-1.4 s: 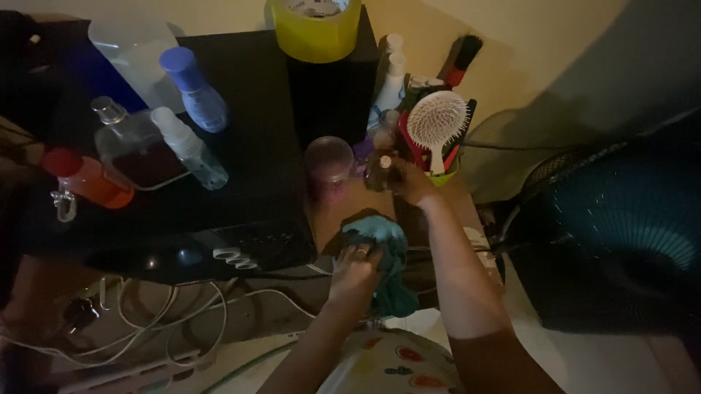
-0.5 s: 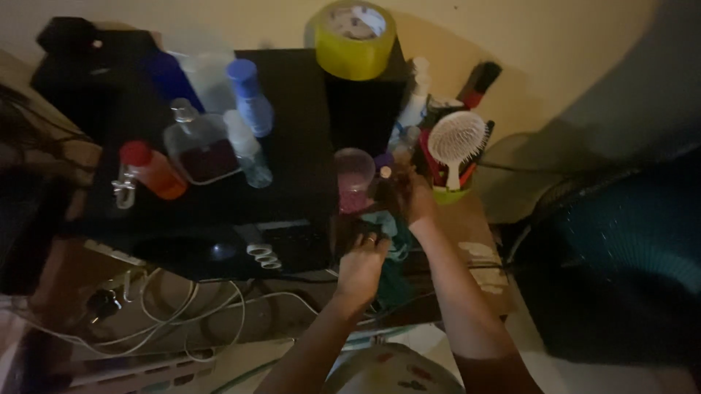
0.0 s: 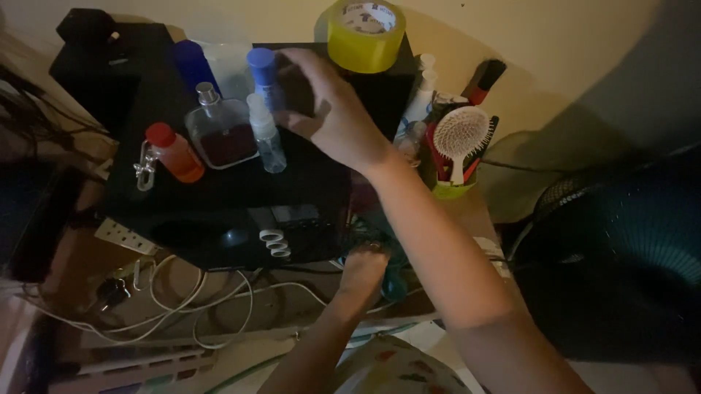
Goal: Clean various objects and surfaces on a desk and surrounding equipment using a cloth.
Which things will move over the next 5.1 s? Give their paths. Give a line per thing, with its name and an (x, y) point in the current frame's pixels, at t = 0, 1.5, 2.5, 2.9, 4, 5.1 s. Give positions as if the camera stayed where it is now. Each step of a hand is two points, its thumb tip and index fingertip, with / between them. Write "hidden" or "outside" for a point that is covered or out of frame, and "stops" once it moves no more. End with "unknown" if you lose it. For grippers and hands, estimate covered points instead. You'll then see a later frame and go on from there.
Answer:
turquoise cloth: (386, 260) (382, 238) (367, 244) (374, 246) (372, 237) (400, 222)
light blue bottle: (266, 82) (407, 176) (402, 158) stops
small clear spray bottle: (266, 136) (266, 136) (266, 136) (303, 104) (406, 143) hidden
left hand: (372, 276)/(380, 267) (377, 268)/(380, 257) (373, 272)/(372, 273) (371, 275)/(369, 278) (370, 262)/(372, 258) (394, 248)/(388, 229)
right hand: (274, 112)/(278, 53) (396, 183)/(404, 172) (316, 139)/(331, 103) (289, 134)/(303, 75) (412, 178)/(414, 175) (421, 209)/(418, 211)

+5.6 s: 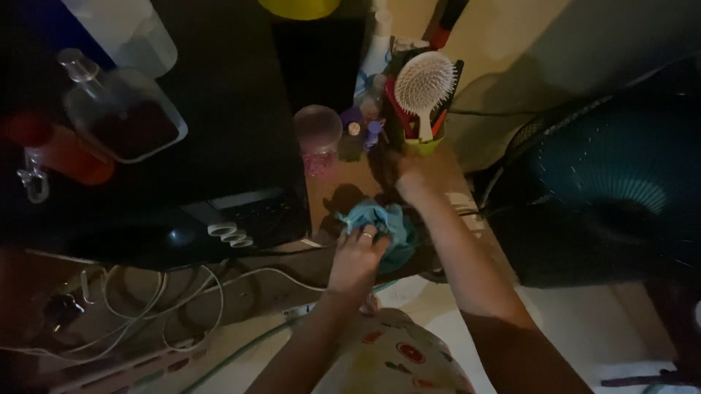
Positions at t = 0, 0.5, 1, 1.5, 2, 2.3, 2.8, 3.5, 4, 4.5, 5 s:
turquoise cloth: (383, 229) (388, 236) (387, 238) (388, 238) (424, 190) (364, 204) (445, 184) (492, 220) (519, 237) (505, 260) (287, 295)
left hand: (371, 267)/(383, 240) (371, 275)/(384, 251) (371, 265)/(382, 251) (369, 263)/(384, 245) (378, 256)/(365, 230) (369, 277)/(369, 248) (388, 265)/(371, 227) (356, 247)/(357, 241) (376, 259)/(359, 243) (369, 257)/(364, 238) (301, 345)/(274, 327)
right hand: (396, 171)/(392, 162) (413, 156)/(409, 139) (398, 142)/(389, 130) (396, 150)/(391, 136) (427, 188)/(441, 159) (336, 226)/(347, 228) (451, 189)/(452, 163) (501, 211)/(498, 205) (494, 255)/(495, 241) (497, 255)/(490, 252) (306, 314)/(282, 296)

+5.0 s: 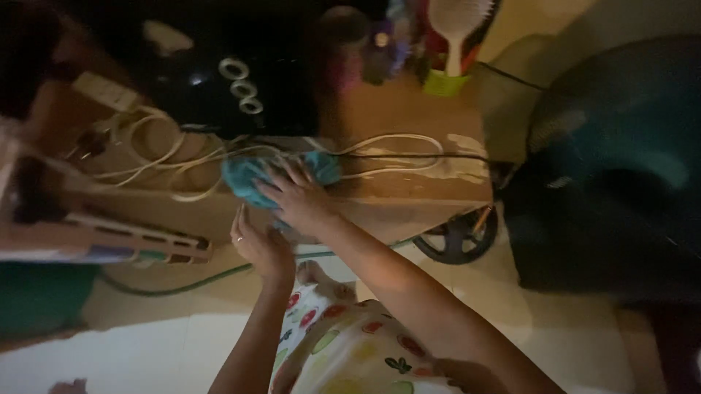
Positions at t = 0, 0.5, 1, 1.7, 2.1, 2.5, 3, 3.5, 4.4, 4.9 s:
turquoise cloth: (263, 175) (330, 186) (230, 226) (292, 81) (286, 138) (286, 162) (290, 156) (308, 152) (327, 177) (254, 139)
silver metal clip: outside outside outside outside outside outside (334, 110) (466, 65) hidden hidden
left hand: (267, 232)/(246, 205) (162, 205)/(162, 187) (163, 197)/(164, 184) (60, 36)/outside outside outside (320, 113)/(315, 100) (328, 165)/(331, 150) (330, 198)/(333, 193) (182, 65)/(165, 47)
right hand: (279, 204)/(259, 176) (337, 200)/(342, 179) (259, 229)/(258, 215) (333, 69)/(347, 66) (315, 134)/(337, 128) (298, 161)/(329, 138) (374, 113)/(366, 98) (461, 72)/(467, 68) (419, 80)/(425, 58) outside

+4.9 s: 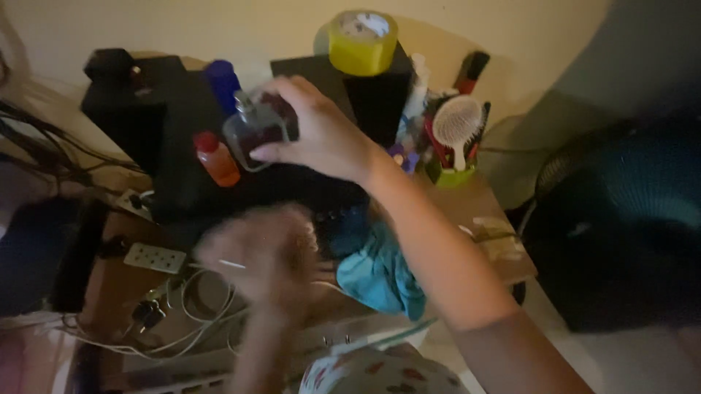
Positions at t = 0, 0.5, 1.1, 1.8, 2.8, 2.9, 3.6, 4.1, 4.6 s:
turquoise cloth: (379, 274) (379, 274) (379, 262) (375, 264) (398, 289) (385, 278) (385, 278) (375, 262) (388, 272)
square glass perfume bottle: (257, 134) (384, 110) (421, 188) (414, 184) hidden hidden (418, 175) stops
tall dark blue bottle: (223, 86) (223, 86) (223, 86) (223, 86) (223, 86) (223, 86) (358, 108) (409, 191) (404, 185)
left hand: (305, 232)/(299, 226) (337, 202)/(333, 190) (396, 295)/(394, 270) (387, 292)/(382, 297) (391, 274)/(392, 268) (359, 252)/(352, 250) (262, 199)/(218, 164) (404, 253)/(412, 221) (391, 166)/(391, 149)
right hand: (261, 154)/(261, 96) (382, 136)/(390, 87) (431, 188)/(428, 176) (424, 171)/(423, 167) (320, 106)/(326, 79) (254, 107)/(255, 55) (353, 137)/(363, 70) (410, 197)/(414, 182) (402, 203)/(409, 198)

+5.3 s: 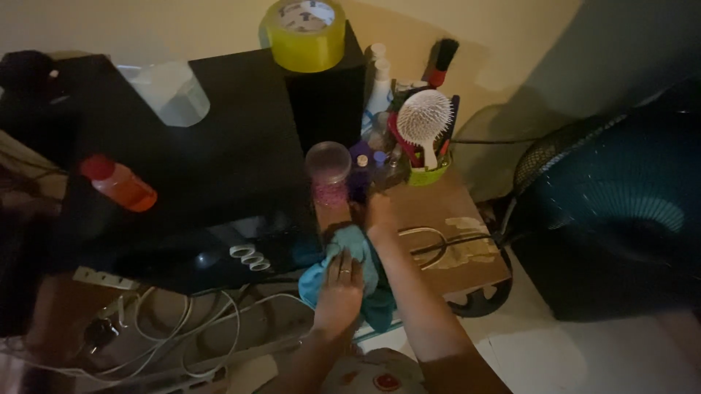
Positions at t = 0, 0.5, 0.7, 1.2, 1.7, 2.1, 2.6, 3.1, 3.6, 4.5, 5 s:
turquoise cloth: (350, 276) (338, 285) (320, 293) (355, 271) (357, 274) (356, 273) (359, 275) (355, 271) (339, 284) (342, 284) (357, 274)
orange bottle with red cap: (119, 184) (119, 184) (121, 196) (403, 150) (379, 195) (364, 196) stops
large translucent white bottle: (170, 93) (170, 93) (170, 93) (170, 93) (170, 93) (170, 93) (171, 91) (372, 125) (338, 214) (340, 216) (342, 157)
left hand: (354, 281)/(357, 259) (359, 288)/(358, 274) (359, 286)/(356, 270) (362, 286)/(354, 266) (362, 287)/(356, 267) (364, 288)/(357, 266) (361, 291)/(362, 270) (357, 284)/(357, 280) (359, 293)/(361, 287) (360, 293)/(364, 280) (364, 289)/(363, 286)
right hand: (356, 203)/(366, 197) (148, 202)/(134, 135) (111, 222)/(91, 169) (399, 154)/(400, 130) (381, 182)/(380, 182) (375, 161)/(383, 145) (172, 99)/(152, 43) (360, 154)/(391, 80) (338, 229)/(350, 193) (332, 228)/(347, 204) (330, 178)/(355, 147)

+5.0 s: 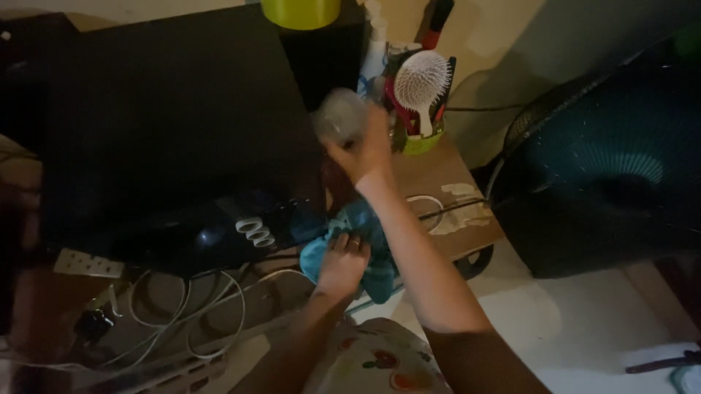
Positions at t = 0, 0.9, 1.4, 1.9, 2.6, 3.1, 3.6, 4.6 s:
turquoise cloth: (350, 245) (414, 192) (397, 199) (225, 101) (156, 151) (113, 114) (138, 46) (197, 169)
large translucent white bottle: (341, 118) (315, 101) (315, 101) hidden hidden hidden hidden hidden
left hand: (360, 258)/(359, 255) (372, 244)/(368, 225) (363, 265)/(350, 234) (67, 250)/(12, 228) (50, 273)/(34, 239) (56, 274)/(26, 238) (72, 270)/(49, 237) (54, 278)/(38, 246)
right hand: (327, 143)/(353, 109) (422, 204)/(444, 178) (410, 180)/(412, 176) (202, 132)/(209, 93) (151, 160)/(140, 145) (106, 135)/(114, 120) (77, 60)/(101, 28) (212, 187)/(222, 180)

